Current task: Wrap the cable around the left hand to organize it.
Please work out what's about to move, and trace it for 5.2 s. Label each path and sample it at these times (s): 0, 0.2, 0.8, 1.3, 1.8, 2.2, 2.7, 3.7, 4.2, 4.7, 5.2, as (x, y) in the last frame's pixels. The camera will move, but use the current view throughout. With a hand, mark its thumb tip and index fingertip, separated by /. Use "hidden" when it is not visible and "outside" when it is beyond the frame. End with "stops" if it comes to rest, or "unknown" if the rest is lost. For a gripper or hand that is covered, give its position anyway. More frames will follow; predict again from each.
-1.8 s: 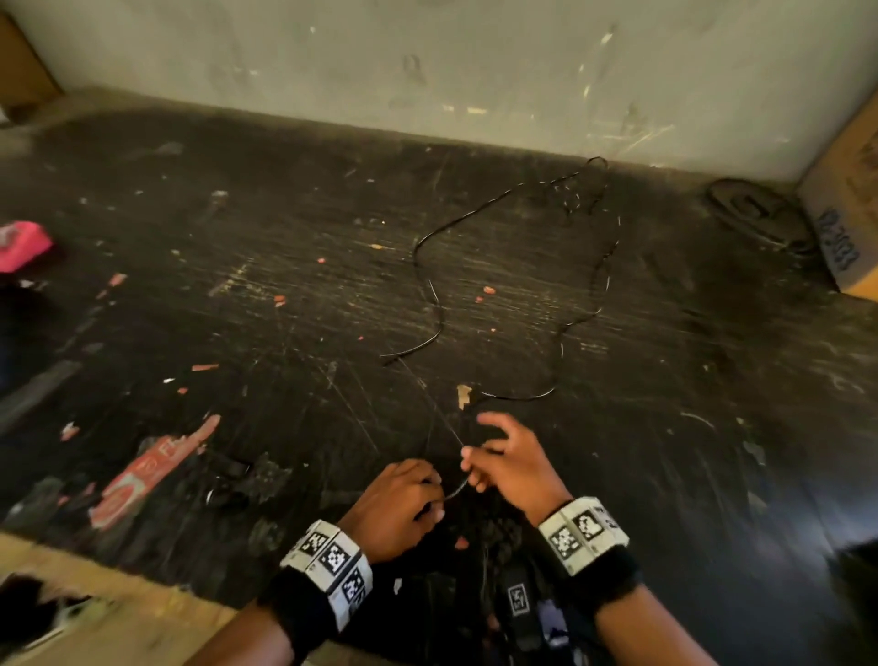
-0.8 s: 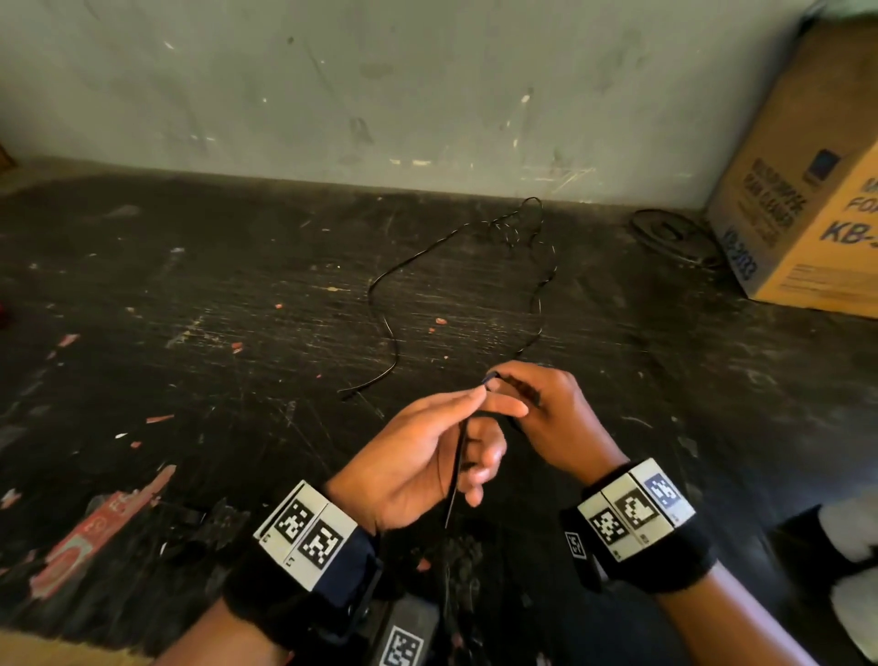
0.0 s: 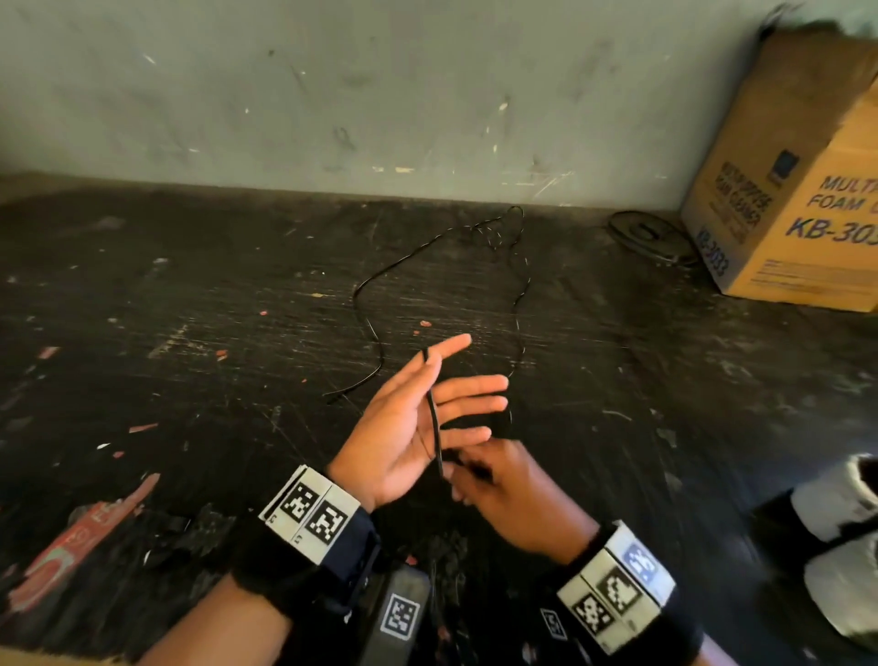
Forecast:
thin black cable: (453, 323) (445, 333) (461, 358) (450, 349) (413, 345) (408, 351) (429, 360) (403, 343) (419, 399) (399, 343) (418, 381)
left hand: (438, 355)/(474, 336) (440, 370)/(472, 348) (480, 422)/(526, 450) (458, 366)/(509, 338) (419, 322)/(416, 272) (419, 349)/(417, 297) (440, 377)/(464, 350) (349, 264)/(423, 255) (414, 359)/(476, 349) (318, 250)/(426, 244) (396, 333)/(462, 313)
right hand: (441, 466)/(444, 482) (443, 494)/(442, 507) (496, 399)/(500, 390) (489, 384)/(466, 395) (392, 488)/(398, 505) (392, 475)/(397, 484) (436, 407)/(449, 416) (408, 436)/(396, 444) (424, 365)/(440, 363) (423, 406)/(404, 408) (417, 400)/(432, 405)

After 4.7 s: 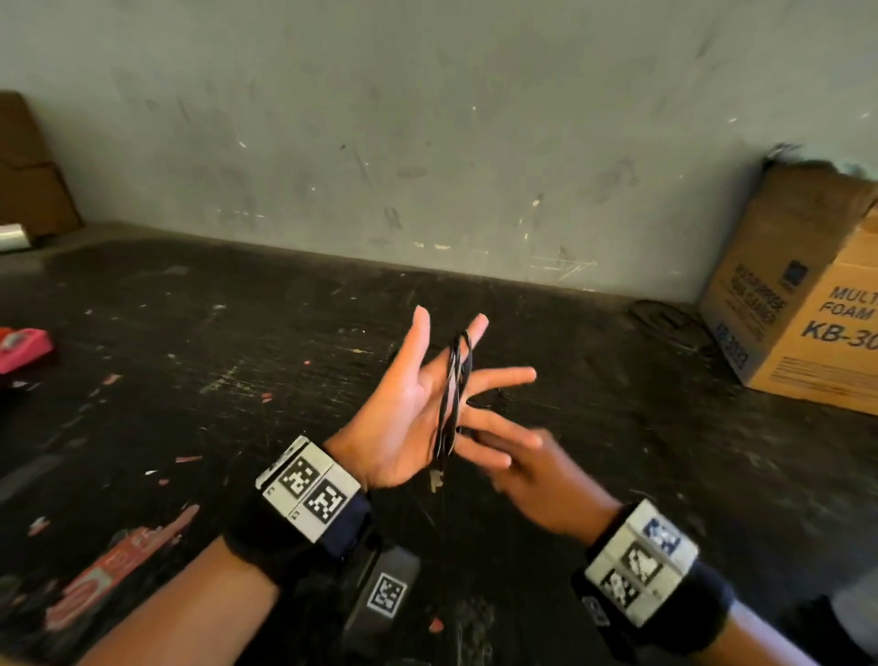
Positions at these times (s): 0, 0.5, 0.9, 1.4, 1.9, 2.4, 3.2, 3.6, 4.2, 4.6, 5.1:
thin black cable: (451, 398) (472, 435) (478, 448) (490, 388) (486, 404) (475, 418) (510, 416) (492, 357) (511, 342) (527, 376) (507, 330)
left hand: (426, 313)/(497, 315) (483, 382)/(518, 375) (455, 356)/(556, 375) (481, 309)/(508, 300) (479, 321)/(488, 326) (485, 344)/(500, 346) (503, 330)/(580, 334) (504, 277)/(528, 262) (548, 341)/(530, 283) (556, 419)/(566, 326) (535, 347)/(545, 279)
right hand: (477, 455)/(459, 456) (495, 439)/(507, 446) (546, 363)/(540, 370) (474, 476)/(489, 489) (512, 519)/(507, 510) (514, 438)/(509, 443) (554, 354)/(546, 375) (475, 447)/(463, 447) (532, 461)/(519, 450) (588, 402)/(552, 387) (552, 358)/(526, 393)

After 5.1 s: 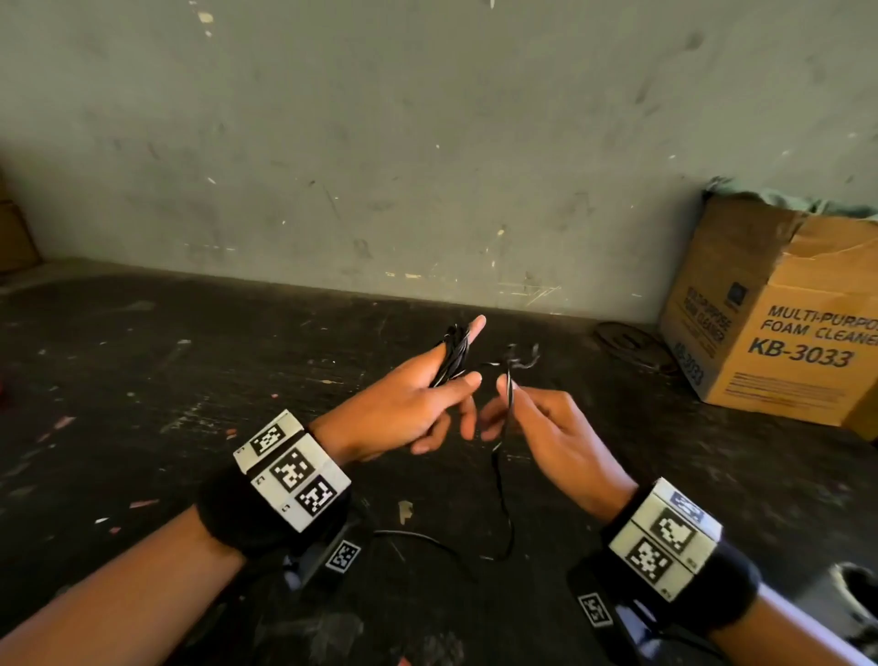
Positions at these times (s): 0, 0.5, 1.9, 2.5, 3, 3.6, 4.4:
thin black cable: (454, 360) (447, 376) (387, 353) (358, 365) (407, 435) (398, 355) (405, 438)
left hand: (480, 375)/(488, 310) (468, 393)/(475, 321) (409, 363)/(430, 316) (385, 377)/(402, 329) (438, 457)/(468, 394) (397, 288)/(434, 266) (425, 400)/(464, 415)
right hand: (496, 385)/(475, 419) (464, 409)/(460, 400) (464, 419)/(460, 412) (484, 405)/(484, 427) (488, 308)/(494, 339) (417, 421)/(405, 440) (519, 301)/(510, 297)

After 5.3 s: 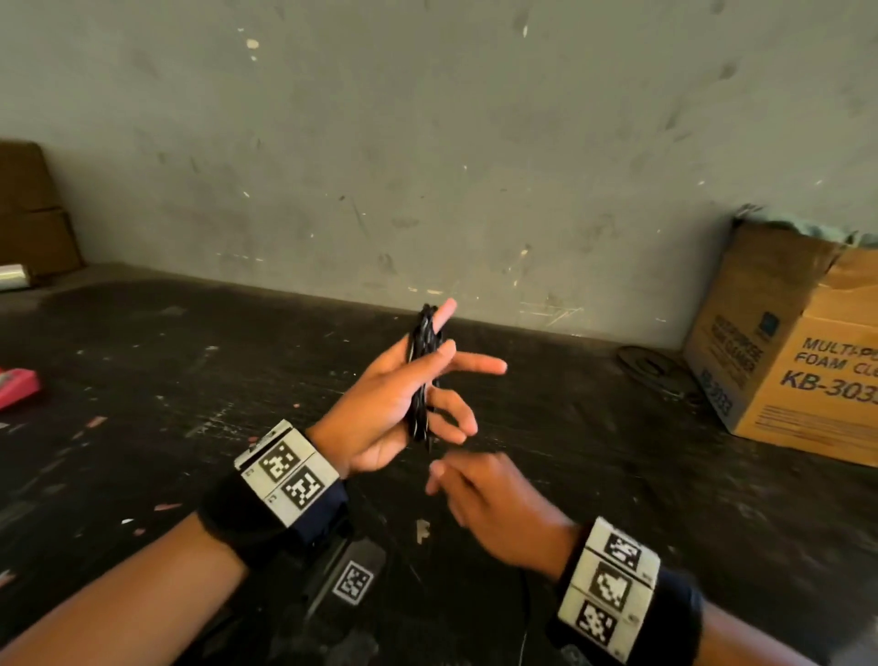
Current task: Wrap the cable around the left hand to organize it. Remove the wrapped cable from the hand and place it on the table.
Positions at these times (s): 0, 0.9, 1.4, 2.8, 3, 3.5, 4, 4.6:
thin black cable: (421, 373) (460, 446) (434, 381) (407, 433) (378, 451) (277, 522) (186, 603) (99, 641)
left hand: (456, 350)/(460, 298) (487, 471)/(515, 412) (471, 358)/(468, 300) (418, 393)/(402, 437) (382, 406)/(368, 456) (252, 455)/(289, 476) (198, 539)/(190, 560) (147, 576)/(107, 595)
right hand: (431, 465)/(423, 489) (506, 385)/(515, 390) (444, 460)/(439, 487) (448, 384)/(413, 410) (414, 401)/(379, 431) (279, 470)/(291, 493) (175, 579)/(197, 566) (261, 558)/(267, 585)

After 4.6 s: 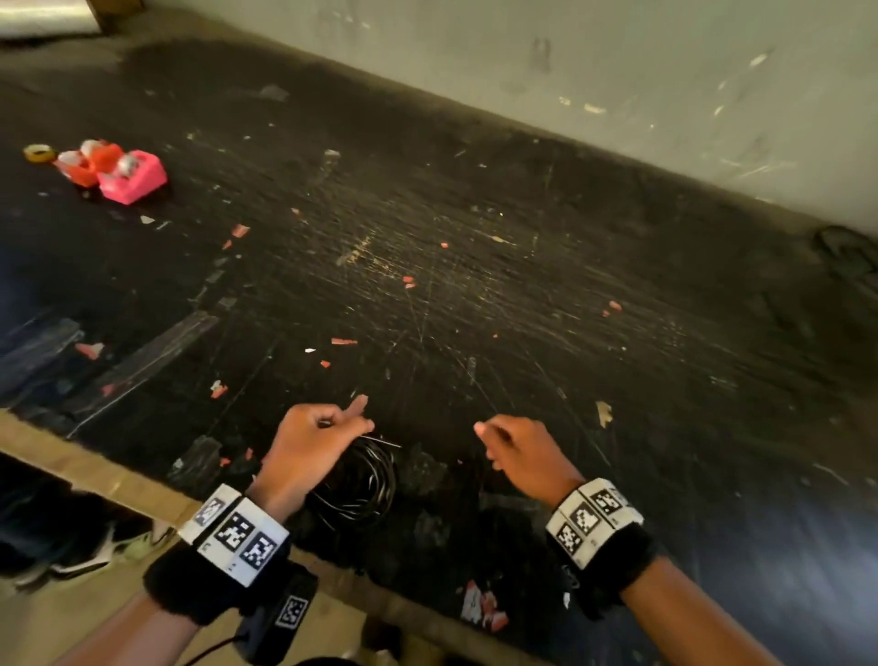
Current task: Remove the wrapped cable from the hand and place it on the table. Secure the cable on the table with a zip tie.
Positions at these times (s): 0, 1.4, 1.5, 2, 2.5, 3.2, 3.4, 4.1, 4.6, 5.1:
thin black cable: (353, 481) (464, 494) (491, 492) (581, 461) (617, 409) (645, 394) (647, 394) (662, 391) (667, 410) (655, 414)
black cable tie strap: hidden (492, 431) (521, 422) (610, 387) (741, 380) (665, 374) (663, 369) (670, 335) (695, 347) (705, 357)
left hand: (374, 424)/(353, 444) (493, 436)/(487, 466) (517, 432)/(518, 465) (593, 381)/(598, 410) (627, 322)/(614, 359) (648, 310)/(657, 349) (649, 311)/(673, 353) (653, 311)/(649, 354) (683, 342)/(651, 385) (693, 349)/(683, 387)
right hand: (476, 425)/(482, 450) (501, 434)/(502, 438) (532, 417)/(535, 424) (633, 411)/(632, 385) (700, 406)/(712, 388) (672, 361)/(659, 368) (671, 366)/(655, 366) (676, 370)/(665, 353) (692, 364)/(691, 358) (693, 364)/(711, 360)

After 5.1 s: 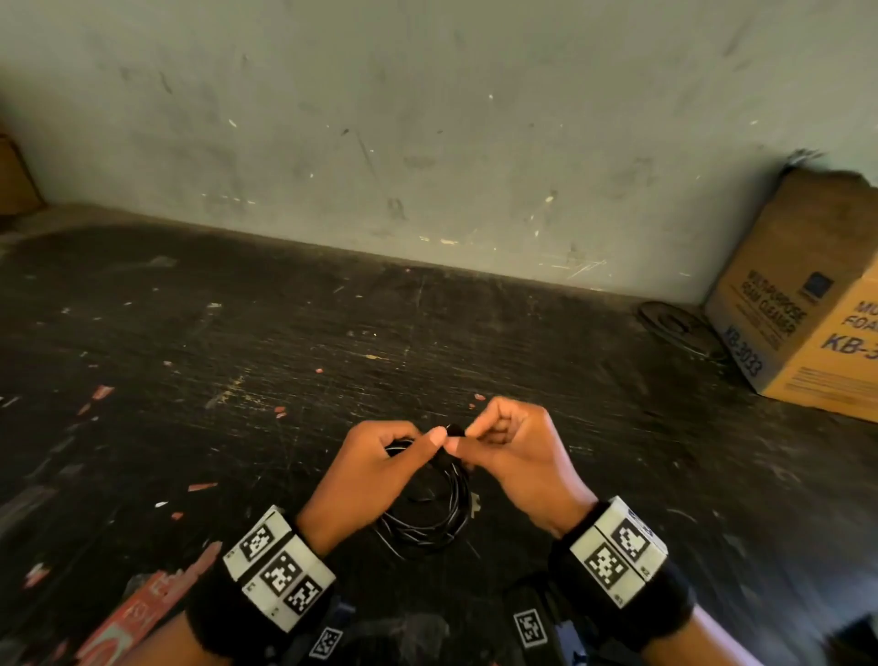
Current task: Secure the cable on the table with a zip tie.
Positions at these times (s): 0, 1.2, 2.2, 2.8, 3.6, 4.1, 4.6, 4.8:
thin black cable: (424, 494) (120, 649) (366, 597) (413, 534) (410, 510) (430, 485) (439, 483) (432, 494)
black cable tie strap: (454, 435) hidden hidden (460, 575) (449, 546) (462, 530) (442, 544) (418, 561)
black cable tie strap: hidden (246, 622) (387, 539) (424, 470) (437, 486) (469, 462) (469, 468) (459, 483)
left hand: (442, 431)/(439, 465) (66, 598)/(76, 628) (388, 541)/(388, 569) (421, 463)/(425, 489) (423, 426)/(428, 460) (407, 430)/(415, 453) (428, 421)/(431, 444) (424, 419)/(422, 436)
right hand: (448, 443)/(464, 437) (238, 644)/(237, 611) (394, 540)/(392, 542) (442, 487)/(432, 469) (423, 499)/(415, 491) (448, 466)/(442, 451) (450, 473)/(436, 462) (441, 488)/(433, 482)

